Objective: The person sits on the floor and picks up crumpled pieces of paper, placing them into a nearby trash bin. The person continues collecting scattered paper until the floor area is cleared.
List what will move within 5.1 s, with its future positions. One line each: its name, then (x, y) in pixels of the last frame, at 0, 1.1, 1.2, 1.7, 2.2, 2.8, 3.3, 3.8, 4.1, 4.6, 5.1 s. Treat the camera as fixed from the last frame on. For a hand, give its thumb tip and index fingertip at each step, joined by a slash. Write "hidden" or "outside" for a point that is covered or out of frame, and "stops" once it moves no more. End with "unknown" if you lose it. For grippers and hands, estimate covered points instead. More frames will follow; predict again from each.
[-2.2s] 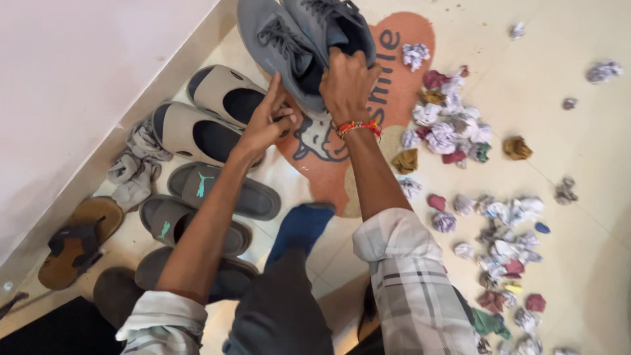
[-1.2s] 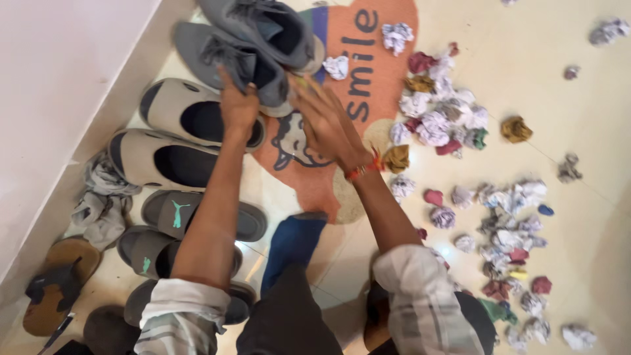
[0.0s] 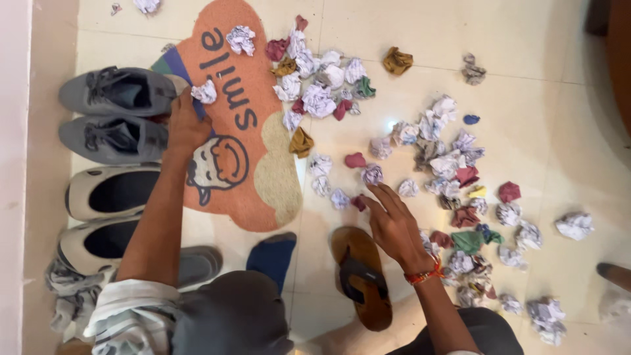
crumpled lilac-white paper ball: hidden hidden hidden hidden hidden hidden hidden hidden hidden (365, 235) (402, 245)
crumpled white paper ball: hidden hidden hidden hidden hidden hidden hidden hidden (379, 229) (387, 235) (414, 273)
crumpled white paper ball: (204, 93) outside outside (290, 96) hidden hidden hidden hidden hidden hidden hidden
crumpled white lined paper ball: (241, 39) (241, 39) (241, 39) (265, 74) hidden hidden hidden hidden hidden hidden hidden
crumpled mustard-brown paper: (301, 143) (301, 143) (301, 143) (301, 143) (317, 191) (318, 216) stops
left hand: (207, 119)/(188, 87) outside (184, 5)/outside (273, 87)/(279, 69) (320, 167)/(340, 140) (342, 157)/(365, 142) (361, 223)/(376, 177) (342, 219)/(357, 181) (343, 218)/(357, 201) (357, 238)/(380, 224) (381, 252)/(417, 237)
right hand: (376, 210)/(364, 196) (363, 192)/(357, 176) (361, 184)/(355, 167) (332, 176)/(339, 149) (336, 207)/(350, 178) (377, 249)/(376, 215) (385, 248)/(403, 212) (366, 244)/(374, 214) (378, 244)/(389, 225) (379, 264)/(398, 238) (406, 282)/(439, 270)

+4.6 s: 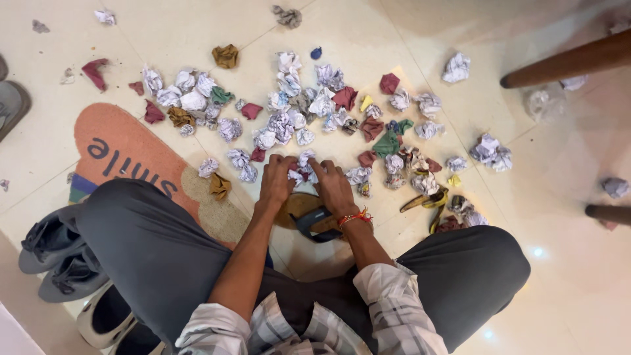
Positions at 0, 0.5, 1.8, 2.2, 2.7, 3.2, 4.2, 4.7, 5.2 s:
crumpled lilac-white paper ball: (295, 176) (317, 160) (437, 259) (473, 305) outside (588, 335) stops
crumpled white paper ball: (308, 163) (330, 172) (458, 326) outside outside (552, 354) stops
small grey-white paper wad: hidden hidden (476, 272) (476, 272) (476, 272) (476, 272) (476, 272) (476, 272) (520, 289)
thin red paper scrap: hidden hidden (459, 263) (459, 263) (459, 263) (459, 263) (459, 263) (459, 263) (441, 243)
left hand: (290, 182)/(296, 160) (313, 177)/(327, 147) (506, 323)/(535, 316) outside outside outside outside (473, 274)/(498, 280) (438, 249)/(448, 251)
right hand: (317, 187)/(310, 158) (335, 182)/(344, 155) outside outside outside outside outside (536, 339)/(547, 324) (457, 266)/(459, 258)

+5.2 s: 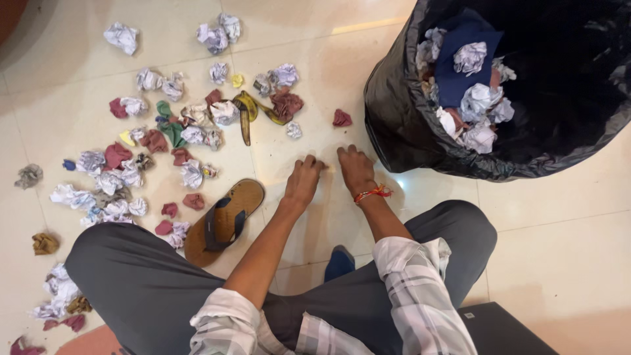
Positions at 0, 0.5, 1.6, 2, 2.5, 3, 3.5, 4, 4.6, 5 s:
small grey-white paper wad: (367, 134) (366, 118) hidden hidden hidden hidden hidden hidden hidden hidden
thin red paper scrap: (321, 165) (291, 158) hidden hidden hidden hidden hidden hidden hidden hidden
small white paper wad: (294, 130) (294, 130) (294, 130) (294, 130) (295, 159) (254, 167) (262, 156) (345, 116) hidden hidden
small maroon paper wad: (342, 118) (342, 118) (342, 118) (342, 118) (349, 111) (369, 108) (397, 104) (440, 98) hidden hidden
left hand: (314, 179)/(322, 169) (290, 162)/(287, 161) (353, 109)/(366, 90) (280, 135)/(287, 116) (292, 169)/(294, 156) (256, 172)/(249, 158) (263, 172)/(255, 156) (355, 144)/(351, 119) (431, 107)/(430, 51) (244, 124)/(236, 108)
right hand: (347, 162)/(342, 156) (364, 137)/(362, 112) (495, 114)/(490, 99) (370, 139)/(359, 129) (349, 135)/(339, 116) (334, 151)/(329, 147) (376, 106)/(368, 87) (466, 104)/(484, 78) (569, 81)/(563, 76) (311, 113)/(301, 102)

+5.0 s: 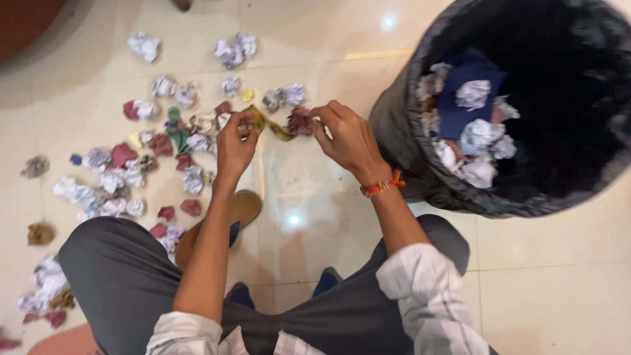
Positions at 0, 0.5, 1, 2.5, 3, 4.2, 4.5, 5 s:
banana peel: (261, 120) (267, 118) (265, 132) (293, 161) (324, 113) (455, 98) stops
large crumpled reddish-brown paper: (301, 122) (299, 116) (297, 157) (347, 176) (394, 111) (453, 118) stops
crumpled white paper ball: (240, 121) (240, 121) (235, 130) (227, 175) (227, 175) (227, 175) (227, 175) (241, 159)
crumpled bluish-white paper ball: (193, 179) (193, 179) (193, 179) (193, 179) (193, 179) (193, 179) (186, 165) (171, 136)
left hand: (258, 130)/(252, 115) (256, 140)/(252, 102) (255, 144)/(252, 134) (293, 185)/(292, 176) (325, 143)/(324, 126) (167, 173)/(164, 151) (192, 196)/(190, 158) (178, 159)/(169, 142)
right hand: (321, 124)/(313, 112) (301, 131)/(288, 115) (301, 165)/(295, 147) (339, 202)/(348, 174) (391, 156)/(418, 126) (275, 145)/(257, 139) (236, 182)/(206, 162) (224, 165)/(216, 157)

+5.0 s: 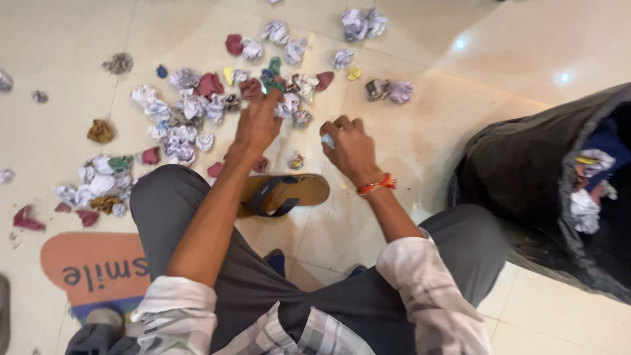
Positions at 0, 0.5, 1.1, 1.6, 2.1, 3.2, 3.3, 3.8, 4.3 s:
trash bin with black liner: (552, 187) (552, 187) (552, 187) (599, 184) (567, 189) (553, 176) stops
crumpled white paper ball: (329, 141) (462, 169) outside outside hidden hidden hidden hidden hidden
crumpled bluish-white paper ball: (272, 94) (378, 118) outside (613, 193) hidden hidden hidden hidden hidden
dusty red paper wad: (260, 165) (260, 165) (260, 165) (260, 165) (260, 165) (273, 163) (276, 159) (310, 136) (499, 181)
small multicoloured paper wad: (296, 161) (296, 161) (296, 161) (296, 161) (296, 161) (311, 165) (309, 159) (336, 169) (498, 226)
left hand: (279, 121)/(278, 102) (386, 133)/(392, 111) outside (554, 233)/(580, 234) (515, 282)/(550, 283) (268, 163)/(267, 148) (271, 157)/(271, 146) (307, 135)/(302, 129) (487, 181)/(488, 169)
right hand: (326, 145)/(324, 135) (461, 169)/(481, 164) outside outside outside (307, 163)/(309, 148) (306, 159)/(307, 147) (337, 170)/(340, 158) (533, 245)/(564, 246)

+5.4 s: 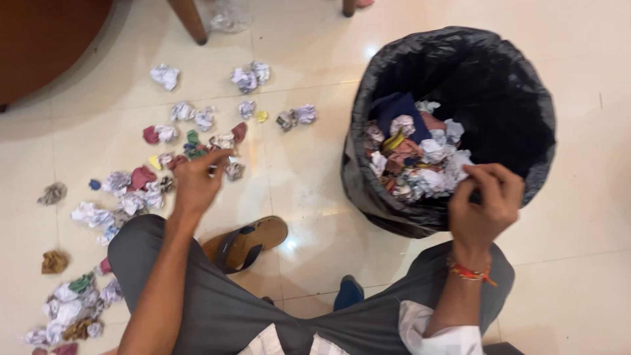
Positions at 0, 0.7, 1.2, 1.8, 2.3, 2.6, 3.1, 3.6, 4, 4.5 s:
crumpled red paper ball: (203, 180) (203, 180) (218, 192) (230, 185) (250, 185) (253, 147) (370, 146) hidden hidden hidden
crumpled printed paper wad: (235, 171) (235, 171) (239, 187) (266, 177) (299, 183) (307, 173) (432, 147) hidden hidden hidden
left hand: (225, 161)/(231, 147) (194, 204)/(189, 175) (221, 198)/(218, 186) (220, 199)/(224, 180) (260, 187)/(261, 174) (269, 154)/(264, 133) (366, 145)/(359, 91) (274, 159)/(279, 114) (159, 178)/(141, 141) (203, 182)/(196, 147)
right hand: (476, 177)/(469, 170) (262, 191)/(244, 169) (245, 189)/(236, 185) (274, 181)/(262, 174) (305, 192)/(298, 179) (314, 184)/(308, 171) (428, 167)/(440, 150) (433, 179)/(425, 168) (285, 169)/(274, 167) (222, 156)/(193, 135)

